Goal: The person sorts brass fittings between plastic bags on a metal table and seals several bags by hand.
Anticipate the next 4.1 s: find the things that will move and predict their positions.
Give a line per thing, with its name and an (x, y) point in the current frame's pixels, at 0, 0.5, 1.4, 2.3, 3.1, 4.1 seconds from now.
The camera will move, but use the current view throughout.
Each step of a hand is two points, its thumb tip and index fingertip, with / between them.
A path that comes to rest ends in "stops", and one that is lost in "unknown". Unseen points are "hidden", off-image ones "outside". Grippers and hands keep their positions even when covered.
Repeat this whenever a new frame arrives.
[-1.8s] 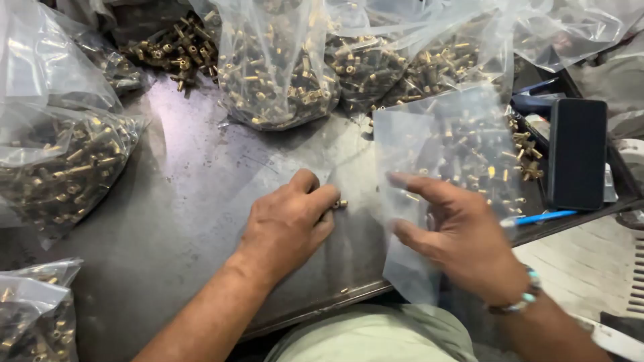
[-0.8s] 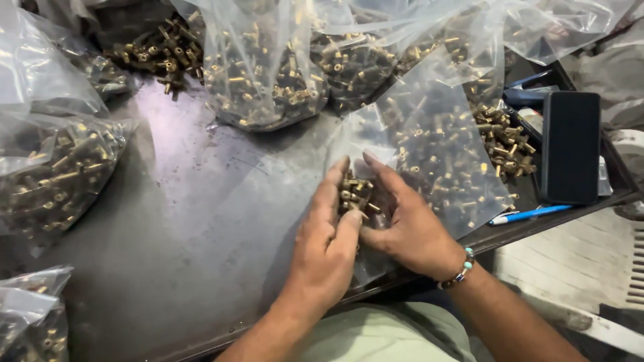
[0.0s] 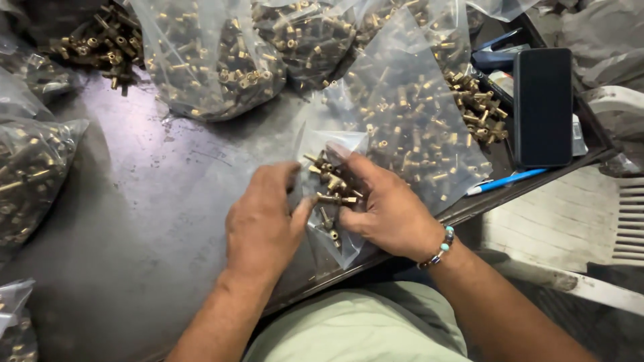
clear plastic bag: (392, 131) (388, 132) (388, 133) (382, 153) (495, 63) hidden
handful of brass fittings: (332, 191) (328, 198) (326, 198) (357, 174) hidden hidden
left hand: (311, 198)/(295, 169) (307, 198)/(292, 166) (302, 199)/(292, 170) (319, 118)/(327, 97) (363, 124)/(365, 81) (237, 179)/(234, 153)
right hand: (341, 212)/(327, 149) (336, 216)/(325, 154) (337, 213)/(332, 162) (438, 186)/(405, 144) (542, 86)/(572, 2) unknown

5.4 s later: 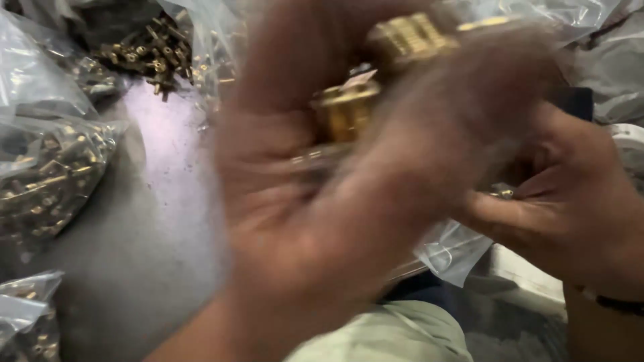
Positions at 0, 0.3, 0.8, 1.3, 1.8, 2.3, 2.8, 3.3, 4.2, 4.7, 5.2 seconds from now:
clear plastic bag: (455, 246) (499, 110) (514, 97) (498, 94) (502, 101) (490, 96) (394, 97) (331, 162) (326, 164) (330, 160) (349, 162)
handful of brass fittings: (377, 80) (433, 112) hidden hidden hidden hidden hidden hidden hidden hidden hidden
handful of brass fittings: hidden hidden (387, 181) (323, 221) (323, 221) (324, 208) (324, 218) (295, 228) (257, 252) (261, 247) (308, 178)
left hand: (390, 118)/(366, 117) (482, 99)/(483, 79) (396, 208)/(398, 154) (289, 179)/(290, 164) (390, 151)/(401, 119) (329, 186)/(323, 162) (332, 253)/(331, 216) (310, 257)/(311, 212) (277, 268)/(270, 230) (273, 259)/(270, 226) (341, 200)/(344, 127)
right hand: (445, 187)/(440, 95) (524, 116)/(528, 51) (617, 94)/(632, 31) (613, 100)/(613, 101) (600, 111)/(604, 89) (555, 128)/(580, 63) (445, 82)/outside (360, 203)/(335, 113) (367, 191)/(341, 98) (366, 188)/(341, 96) (373, 187)/(343, 89)

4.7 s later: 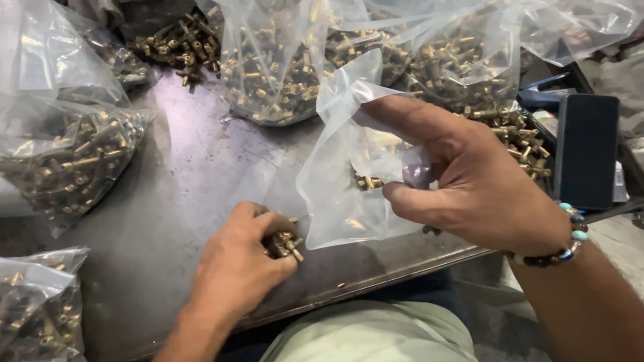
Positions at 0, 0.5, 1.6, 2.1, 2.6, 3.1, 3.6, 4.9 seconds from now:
clear plastic bag: (354, 161) (373, 164) (283, 187) (256, 186) (233, 184) (214, 184) (217, 182) (208, 178)
handful of brass fittings: (282, 242) (367, 172) hidden hidden hidden hidden hidden hidden
handful of brass fittings: hidden hidden (436, 197) (385, 199) (390, 202) (375, 202) (372, 193) (367, 193)
left hand: (289, 256)/(288, 223) (366, 201)/(375, 128) (221, 136)/(226, 151) unknown
right hand: (388, 190)/(369, 98) (396, 189)/(371, 91) (430, 215)/(444, 143) (402, 235)/(409, 172) (396, 252)/(397, 204) (381, 236)/(391, 163) (384, 240)/(418, 141) (359, 243)/(364, 144)

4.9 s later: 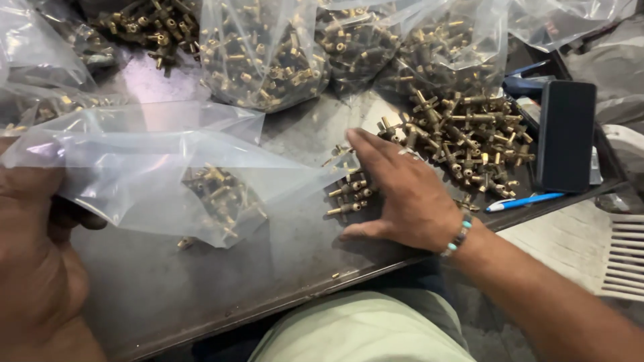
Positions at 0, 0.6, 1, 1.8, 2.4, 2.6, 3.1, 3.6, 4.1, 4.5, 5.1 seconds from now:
clear plastic bag: (176, 173) (254, 183) (244, 182) (234, 179) (258, 177) (275, 176) (281, 175) (280, 178) (219, 181) stops
handful of brass fittings: (352, 186) (340, 164) (395, 158) (369, 139) (359, 159) (371, 143) (453, 169) (272, 180) hidden hidden hidden
handful of brass fittings: hidden hidden hidden hidden hidden hidden hidden hidden (421, 140) (379, 170) (368, 194)
left hand: (39, 155)/(64, 152) (186, 188)/(198, 177) (150, 180)/(173, 170) (137, 174)/(153, 164) (199, 174)/(188, 136) (239, 213)/(234, 146) (268, 229)/(262, 138) (244, 218)/(249, 126) (134, 187)/(136, 125) (142, 186)/(137, 123) (138, 190)/(130, 127)
right hand: (345, 239)/(349, 134) (336, 183)/(345, 168) (374, 144)/(377, 136) (344, 141)/(353, 128) (322, 178)/(325, 161) (342, 151)/(345, 140) (479, 116)/(441, 129) (292, 146)/(269, 143) (418, 163)/(440, 107) (392, 210)/(386, 169) (429, 188)/(426, 151)

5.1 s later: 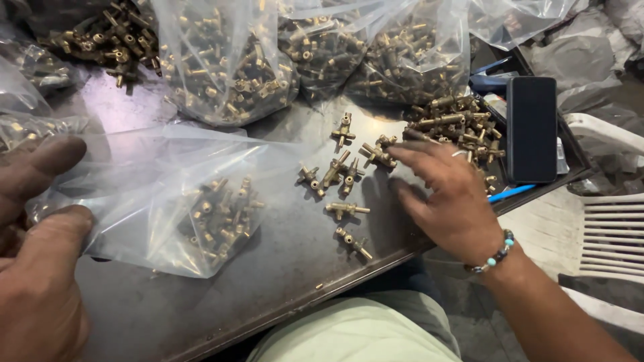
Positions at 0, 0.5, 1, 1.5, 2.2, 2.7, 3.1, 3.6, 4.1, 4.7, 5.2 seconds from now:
clear plastic bag: (171, 199) (172, 201) (173, 198) (181, 200) (201, 196) (185, 178) (180, 209) (189, 207) (181, 211) (190, 210) (194, 207)
handful of brass fittings: (339, 196) (339, 196) (332, 198) (325, 199) (371, 177) (208, 181) hidden hidden hidden hidden hidden
handful of brass fittings: hidden hidden hidden hidden hidden hidden (391, 147) (347, 148) (338, 150) (332, 148) (328, 134)
left hand: (82, 216)/(68, 150) (85, 212)/(67, 150) (89, 211)/(67, 149) (94, 212)/(81, 151) (156, 225)/(124, 141) (158, 245)/(117, 137) (120, 227)/(103, 140) (121, 225)/(111, 145) (113, 224)/(100, 148) (119, 223)/(113, 149) (134, 223)/(131, 151)
right hand: (397, 186)/(390, 150) (358, 198)/(350, 164) (347, 255)/(349, 186) (315, 235)/(298, 174) (356, 170)/(352, 156) (167, 211)/(193, 151) (428, 160)/(434, 122) (387, 182)/(388, 140) (368, 185)/(369, 163) (351, 149)/(368, 135) (307, 158)/(329, 117)

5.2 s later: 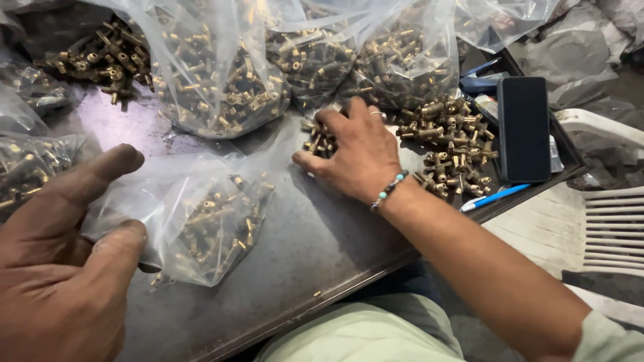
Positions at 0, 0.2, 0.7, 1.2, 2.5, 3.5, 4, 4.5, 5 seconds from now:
clear plastic bag: (191, 213) (193, 214) (216, 210) (226, 206) (168, 210) (211, 217) (197, 220) (205, 220) (211, 213)
handful of brass fittings: (322, 136) (315, 159) (343, 164) (370, 177) (220, 198) hidden hidden hidden hidden
handful of brass fittings: hidden hidden hidden hidden (440, 196) (388, 198) (361, 216) (355, 224) (345, 236)
left hand: (133, 230)/(128, 160) (148, 225)/(138, 158) (184, 197)/(169, 172) (219, 220)/(195, 168) (76, 235)/(81, 155) (138, 232)/(132, 157) (122, 231)/(106, 159) (127, 227)/(123, 160) (137, 229)/(124, 162)
right hand: (303, 160)/(322, 119) (301, 172)/(309, 143) (321, 178)/(327, 162) (377, 133)/(354, 144) (260, 193)/(207, 151) (401, 201)/(393, 169) (423, 220)/(408, 199) (392, 240)/(384, 212) (369, 241)/(324, 195)

